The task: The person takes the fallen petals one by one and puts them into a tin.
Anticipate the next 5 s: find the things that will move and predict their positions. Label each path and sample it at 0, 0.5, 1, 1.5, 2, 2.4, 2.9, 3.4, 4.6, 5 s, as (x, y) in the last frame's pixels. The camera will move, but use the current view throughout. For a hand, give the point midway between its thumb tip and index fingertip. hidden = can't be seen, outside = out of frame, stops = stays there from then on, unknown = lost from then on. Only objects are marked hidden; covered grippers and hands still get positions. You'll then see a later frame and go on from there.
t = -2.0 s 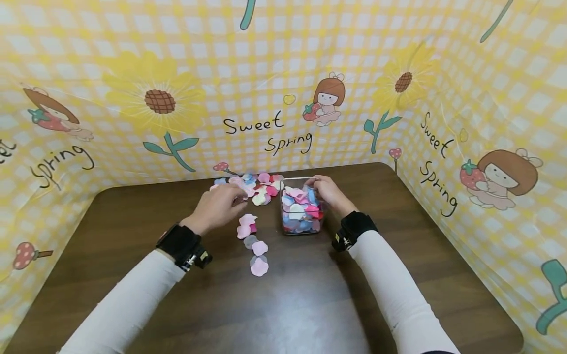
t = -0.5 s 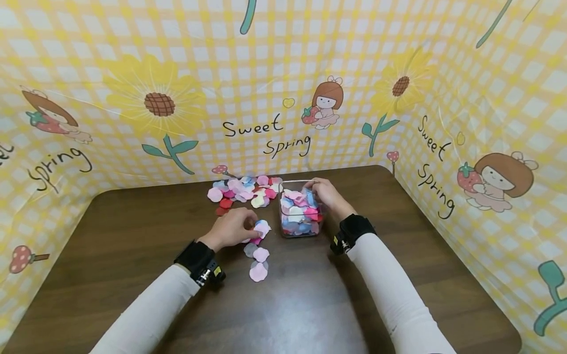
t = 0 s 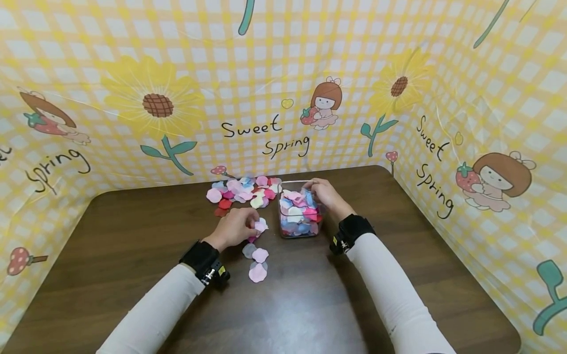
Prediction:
pale pink petal: (260, 226) (260, 204) hidden hidden hidden hidden hidden hidden hidden hidden
pink petal: (241, 236) (241, 236) (241, 236) (241, 236) (242, 237) (265, 200) (290, 194) (290, 194) (290, 194) hidden
red petal: hidden hidden hidden hidden hidden (247, 230) (247, 230) (247, 230) (262, 188) (298, 189)
left hand: (251, 228) (249, 205) (294, 196) (240, 215) (233, 236) (256, 203) (273, 184) (235, 218) (249, 188) (283, 185)

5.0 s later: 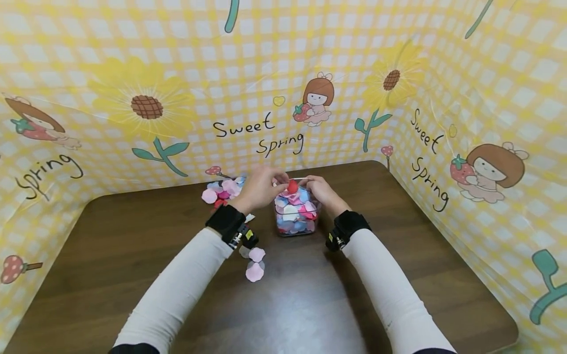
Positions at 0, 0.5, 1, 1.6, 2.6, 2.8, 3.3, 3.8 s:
blue and white petal: (250, 217) (250, 217) (248, 214) (276, 182) hidden hidden hidden hidden
magenta petal: (243, 232) (243, 232) (243, 232) (243, 232) (241, 233) (240, 237) (273, 193) (296, 206)
left hand: (277, 183) (237, 204) (238, 216) (267, 184) (235, 231) (233, 232) (265, 189) (258, 193)

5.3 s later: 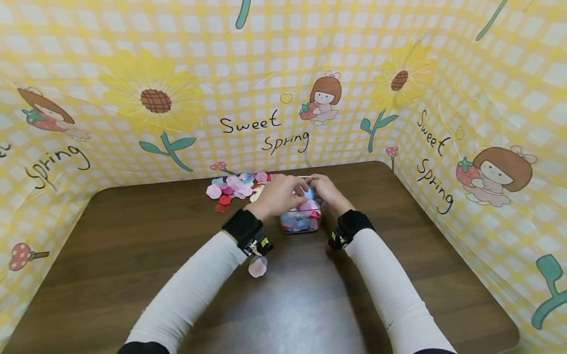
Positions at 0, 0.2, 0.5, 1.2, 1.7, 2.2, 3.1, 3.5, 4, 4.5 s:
light pink petal: (260, 250) (260, 250) (260, 250) (256, 227) (295, 205) (295, 205) (295, 205) (295, 205) hidden hidden
light pink petal: (257, 268) (257, 268) (257, 268) (257, 268) (257, 268) (257, 268) (252, 233) (270, 189) (295, 194) hidden
blue-gray petal: (259, 260) (259, 260) (259, 260) (259, 260) (259, 260) (259, 260) (249, 237) (248, 209) (245, 209) (243, 209)
left hand: (296, 194) (287, 189) (251, 218) (250, 223) (282, 192) (253, 233) (244, 232) (267, 191) (283, 190) (233, 201)

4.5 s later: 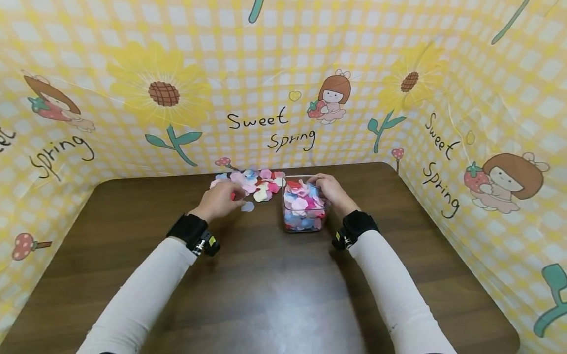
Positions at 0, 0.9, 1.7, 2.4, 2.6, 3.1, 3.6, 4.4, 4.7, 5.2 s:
blue-gray petal: (247, 206) (254, 179) hidden hidden hidden hidden hidden hidden hidden hidden
dark red petal: (225, 205) (225, 205) (225, 205) (225, 205) (225, 205) (258, 181) (295, 182) (294, 188) stops
round pink petal: (219, 188) (219, 188) (219, 188) (219, 188) (219, 188) (219, 188) (219, 188) (217, 188) (218, 188) (261, 174)
left hand: (238, 198) (252, 181) (263, 182) (216, 204) (215, 208) (252, 185) (294, 187) (208, 184) (206, 186) (247, 173)

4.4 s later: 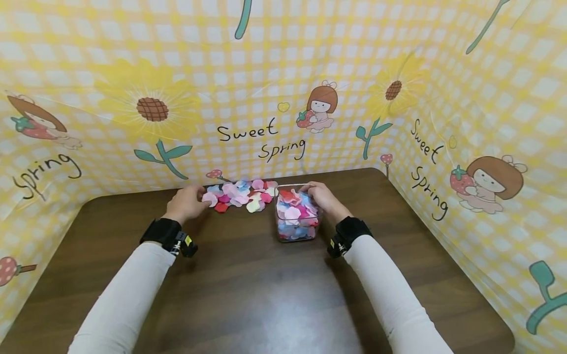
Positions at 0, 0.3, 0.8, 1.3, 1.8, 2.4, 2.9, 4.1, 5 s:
round pink petal: (209, 200) (210, 199) (253, 184) (301, 198) (301, 198) (301, 198) (301, 198) hidden hidden
pale lilac petal: hidden hidden hidden (211, 197) (211, 197) (211, 201) (240, 190) hidden hidden
left hand: (200, 196) (198, 198) (238, 183) (278, 185) (205, 192) (203, 200) (239, 190) (213, 195) (213, 210)

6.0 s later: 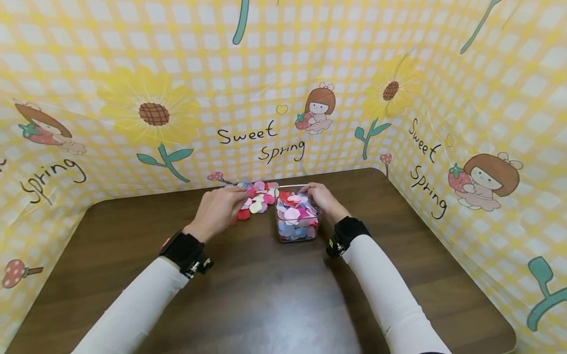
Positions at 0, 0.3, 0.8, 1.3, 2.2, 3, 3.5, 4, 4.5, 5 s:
deep pink petal: (250, 194) (297, 199) (298, 200) (298, 200) (298, 200) (298, 200) (298, 200) (298, 200) hidden hidden
gray petal: hidden (220, 217) (220, 217) (220, 217) (240, 192) hidden hidden hidden hidden hidden
dark red petal: hidden hidden hidden (231, 220) (231, 220) (231, 220) (232, 220) (233, 216) (299, 193) hidden
left hand: (244, 199) (277, 203) (285, 205) (221, 205) (234, 200) (281, 201) (225, 219) (227, 215) (285, 193) (291, 195)

